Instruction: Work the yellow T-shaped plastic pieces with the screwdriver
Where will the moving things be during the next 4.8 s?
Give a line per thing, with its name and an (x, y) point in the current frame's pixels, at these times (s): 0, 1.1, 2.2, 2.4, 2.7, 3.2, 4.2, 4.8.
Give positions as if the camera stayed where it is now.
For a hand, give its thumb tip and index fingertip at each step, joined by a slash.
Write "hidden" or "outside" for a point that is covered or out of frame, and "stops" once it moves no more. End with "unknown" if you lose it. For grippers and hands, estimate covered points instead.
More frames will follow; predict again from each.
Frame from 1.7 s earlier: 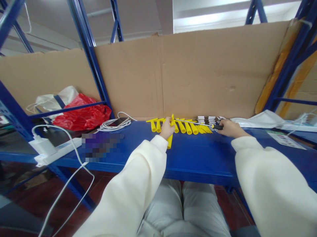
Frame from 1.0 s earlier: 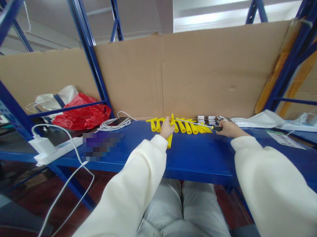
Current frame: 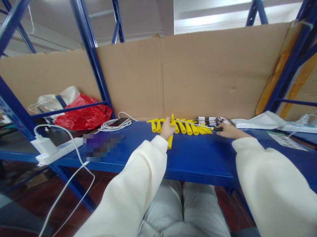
yellow T-shaped scraper handle: (171, 132) (171, 131) (189, 133) (189, 133) (190, 133) (190, 134) (185, 133) (202, 132)
black and yellow screwdriver: (213, 128) (212, 131) (198, 136) stops
left hand: (175, 125)/(173, 119) (173, 124)/(173, 117) (194, 130)/(199, 123) (195, 130)/(199, 122) (195, 130)/(199, 122) (197, 130)/(199, 123) (191, 126)/(190, 118) (206, 124)/(203, 119)
right hand: (217, 133)/(217, 132) (217, 134)/(217, 132) (198, 124)/(198, 125) (199, 125)/(199, 126) (199, 124)/(200, 126) (198, 124)/(199, 126) (218, 129)/(220, 131) (218, 132)/(219, 131)

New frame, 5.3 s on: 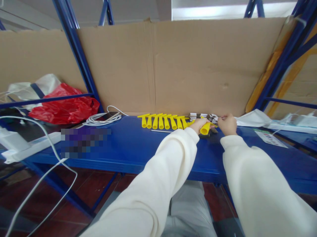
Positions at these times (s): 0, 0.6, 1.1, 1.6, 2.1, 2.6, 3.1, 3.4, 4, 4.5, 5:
yellow T-shaped scraper handle: (206, 128) (176, 119) (181, 123) (181, 123) (182, 122) (180, 122) (180, 122) (182, 123) stops
small yellow clamp plate: hidden hidden (188, 122) (187, 123) (187, 121) (184, 122) (185, 122) (187, 123) (192, 125) (197, 124) (196, 125)
left hand: (210, 121)/(212, 120) (182, 113)/(183, 104) (177, 126)/(187, 123) (177, 128)/(187, 125) (178, 126)/(188, 124) (175, 126)/(185, 125) (176, 127)/(186, 125) (179, 128)/(188, 127) stops
right hand: (219, 118)/(219, 117) (207, 128)/(204, 129) (207, 129)/(202, 128) (197, 122)/(197, 126) (189, 124)/(192, 126) (210, 120)/(210, 124) (209, 125)/(212, 125) (200, 120)/(198, 116) (193, 124)/(184, 121) (200, 124)/(202, 119) (200, 123)/(199, 122)

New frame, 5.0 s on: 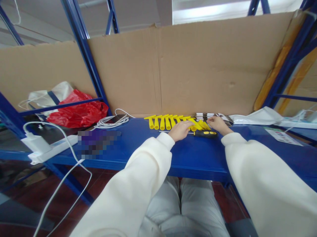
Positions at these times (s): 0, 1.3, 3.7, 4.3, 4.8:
yellow T-shaped scraper handle: (191, 124) (189, 111) (146, 119) stops
left hand: (188, 128)/(196, 126) (181, 122)/(188, 117) (148, 121)/(148, 117) (147, 122)/(144, 118) (149, 122)/(145, 118)
right hand: (207, 122)/(205, 122) (210, 110)/(209, 111) (204, 121)/(203, 121) (218, 120)/(215, 121) (216, 121)/(213, 122)

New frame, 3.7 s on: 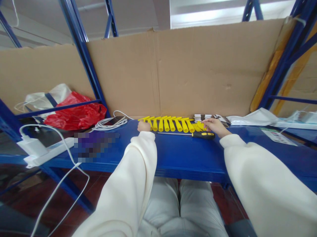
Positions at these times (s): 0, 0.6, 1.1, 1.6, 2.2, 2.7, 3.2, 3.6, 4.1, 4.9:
yellow T-shaped scraper handle: (145, 120) (143, 121) (144, 121) (145, 121) (145, 120) (146, 117) (144, 108) (149, 105) (150, 109) (158, 111)
left hand: (147, 123)/(146, 119) (145, 123)/(142, 120) (147, 124)/(143, 120) (150, 121)/(147, 118) (151, 123)/(146, 119) (150, 118)/(147, 115) (152, 114)/(149, 110) (152, 109)/(151, 110) (152, 106)/(152, 109) (160, 112)/(160, 115)
right hand: (201, 123)/(201, 123) (216, 122)/(213, 122) (214, 122)/(211, 123) (213, 123)/(211, 124) (213, 123)/(210, 124) (212, 123)/(209, 124) (212, 124)/(209, 124) (211, 125)/(208, 124) (211, 124)/(208, 124) (197, 126)/(197, 129)

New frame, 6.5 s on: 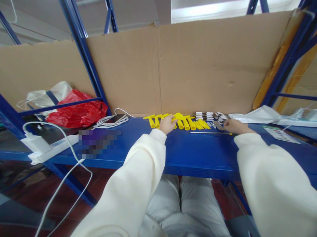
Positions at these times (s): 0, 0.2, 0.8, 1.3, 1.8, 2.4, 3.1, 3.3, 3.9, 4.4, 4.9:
yellow T-shaped scraper handle: (175, 118) (175, 119) (177, 119) (180, 123) (181, 122) (182, 122) (183, 123) stops
metal scraper blade: (218, 125) (218, 123) (217, 119) (183, 119) (186, 119) (187, 120) stops
left hand: (176, 120)/(176, 119) (176, 120)/(176, 119) (177, 121)/(176, 119) (180, 125)/(180, 124) (180, 125)/(181, 122) (180, 124)/(181, 122) (180, 125)/(186, 119) (181, 124)/(186, 120) stops

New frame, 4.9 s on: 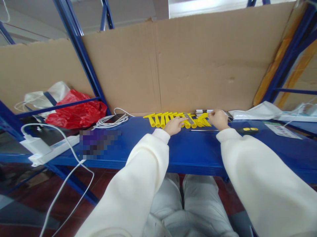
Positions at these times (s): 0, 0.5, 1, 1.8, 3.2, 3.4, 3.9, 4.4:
metal scraper blade: (189, 119) (190, 120) (190, 120) (192, 123) (195, 122) stops
small yellow clamp plate: (203, 117) (203, 118) (201, 113) (197, 113) (192, 123) stops
right hand: (209, 114)/(208, 115) (204, 113)/(206, 112) (201, 113)/(203, 110) (194, 114)/(197, 113) (196, 115)/(200, 115) (207, 116)/(207, 116) (211, 118)/(209, 118) (211, 124)/(209, 124)

